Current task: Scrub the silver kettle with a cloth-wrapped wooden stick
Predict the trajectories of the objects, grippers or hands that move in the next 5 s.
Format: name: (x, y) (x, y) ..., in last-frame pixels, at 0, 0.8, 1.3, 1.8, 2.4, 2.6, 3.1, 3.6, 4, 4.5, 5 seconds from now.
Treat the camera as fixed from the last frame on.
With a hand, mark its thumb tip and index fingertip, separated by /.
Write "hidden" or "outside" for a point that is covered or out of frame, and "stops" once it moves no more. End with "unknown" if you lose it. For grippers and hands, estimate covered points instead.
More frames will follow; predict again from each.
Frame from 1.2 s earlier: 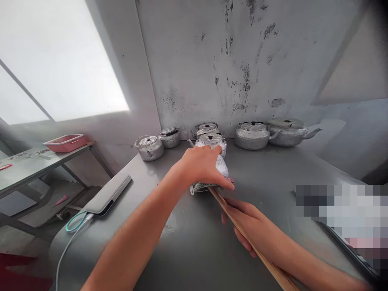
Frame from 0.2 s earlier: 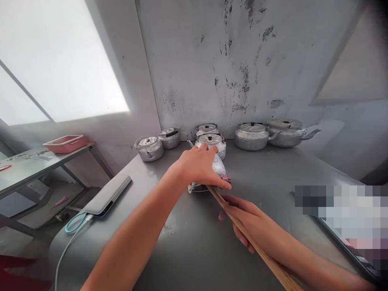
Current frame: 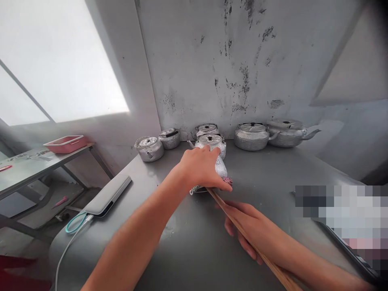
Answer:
cloth-wrapped wooden stick: (244, 233) (240, 233) (241, 232) (236, 232) (236, 231) (235, 230) (240, 230) (240, 229) (239, 231) (239, 231) (246, 229)
left hand: (234, 190)/(221, 154) (236, 191)/(219, 162) (234, 189)/(217, 162) (235, 188)/(217, 161) (233, 186)/(215, 161) (233, 185)/(215, 161) (233, 185)/(215, 159) (233, 185)/(215, 160) (234, 186)/(215, 160) (234, 187)/(215, 161) (234, 187)/(219, 156)
right hand: (221, 201)/(223, 217) (223, 206)/(219, 215) (225, 206)/(222, 218) (221, 207)/(220, 221) (222, 209)/(222, 224) (224, 209)/(223, 224) (223, 204)/(221, 217) (222, 202)/(220, 216) (221, 204)/(218, 216) (219, 202)/(218, 215) (224, 193)/(221, 208)

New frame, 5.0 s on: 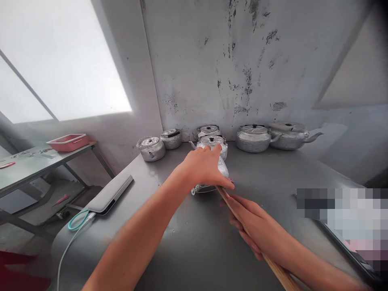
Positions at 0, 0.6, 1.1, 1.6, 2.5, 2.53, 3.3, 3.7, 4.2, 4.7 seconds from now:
silver kettle with patterned rim: (210, 175) (207, 171) (211, 176) (209, 177) (209, 178) (209, 178) (207, 175) (207, 175) (204, 173) (202, 172)
cloth-wrapped wooden stick: (247, 230) (254, 228) (252, 232) (249, 236) (249, 241) (248, 239) (247, 233) (244, 233) (244, 230) (241, 230)
left hand: (236, 188)/(221, 157) (231, 184)/(222, 152) (238, 192)/(227, 160) (233, 198)/(225, 166) (234, 196)/(225, 161) (234, 196)/(225, 161) (231, 189)/(223, 159) (230, 187)/(222, 158) (228, 180)/(216, 154) (219, 177)/(214, 151)

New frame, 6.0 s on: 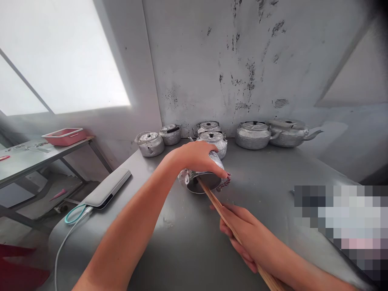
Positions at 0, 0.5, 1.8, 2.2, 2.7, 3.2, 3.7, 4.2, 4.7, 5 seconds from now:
cloth-wrapped wooden stick: (230, 226) (233, 228) (232, 223) (230, 223) (237, 225) (237, 222) (235, 227) stops
left hand: (230, 177)/(219, 152) (230, 176)/(217, 151) (230, 173)/(216, 151) (230, 174)/(215, 151) (230, 173)/(216, 151) (231, 178)/(222, 157) (230, 177)/(224, 157) (230, 180)/(225, 158) (234, 183)/(228, 160) (242, 187)/(231, 162)
right hand: (218, 203)/(216, 216) (218, 201)/(221, 218) (215, 198)/(212, 208) (213, 198)/(211, 210) (219, 197)/(219, 213) (220, 199)/(223, 217) (224, 202)/(220, 214) (224, 204)/(223, 220) (227, 211)/(220, 224) (226, 210)/(221, 226)

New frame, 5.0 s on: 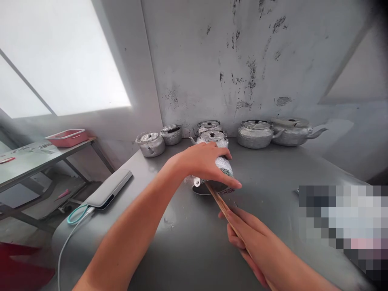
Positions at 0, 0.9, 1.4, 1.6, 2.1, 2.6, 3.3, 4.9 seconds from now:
cloth-wrapped wooden stick: (235, 229) (238, 225) (237, 222) (239, 222) (246, 222) (239, 224) (249, 218) (249, 220)
left hand: (243, 187)/(232, 161) (233, 171)/(223, 156) (233, 169)/(222, 154) (234, 169)/(221, 154) (235, 171)/(223, 155) (236, 173)/(224, 156) (237, 171)/(223, 154) (237, 169)/(223, 154)
right hand: (227, 210)/(222, 227) (228, 204)/(224, 217) (229, 204)/(227, 219) (228, 204)/(229, 221) (233, 198)/(236, 219) (229, 204)/(231, 228) (238, 212)/(229, 214) (235, 204)/(226, 213)

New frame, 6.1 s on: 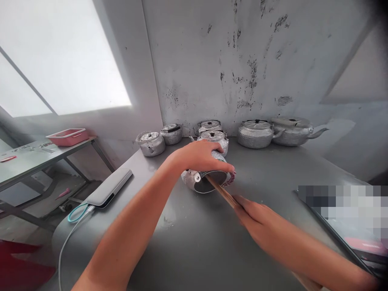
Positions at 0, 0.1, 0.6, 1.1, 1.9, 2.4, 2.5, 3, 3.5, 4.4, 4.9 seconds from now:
left hand: (237, 170)/(224, 154) (235, 173)/(225, 155) (225, 175)/(222, 149) (232, 174)/(223, 150) (231, 171)/(222, 150) (232, 171)/(222, 150) (232, 172)/(222, 150) (232, 171)/(221, 150) (230, 169)/(221, 149) stops

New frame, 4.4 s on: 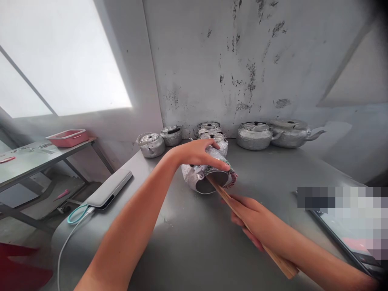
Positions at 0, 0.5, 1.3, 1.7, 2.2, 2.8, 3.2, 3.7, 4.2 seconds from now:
right hand: (227, 192)/(231, 215) (221, 193)/(223, 211) (224, 209)/(232, 225) (301, 171)/(300, 182) (316, 171)/(320, 185) (318, 167)/(318, 183) (313, 164)/(313, 177) (304, 175)/(303, 179) (303, 176)/(303, 178)

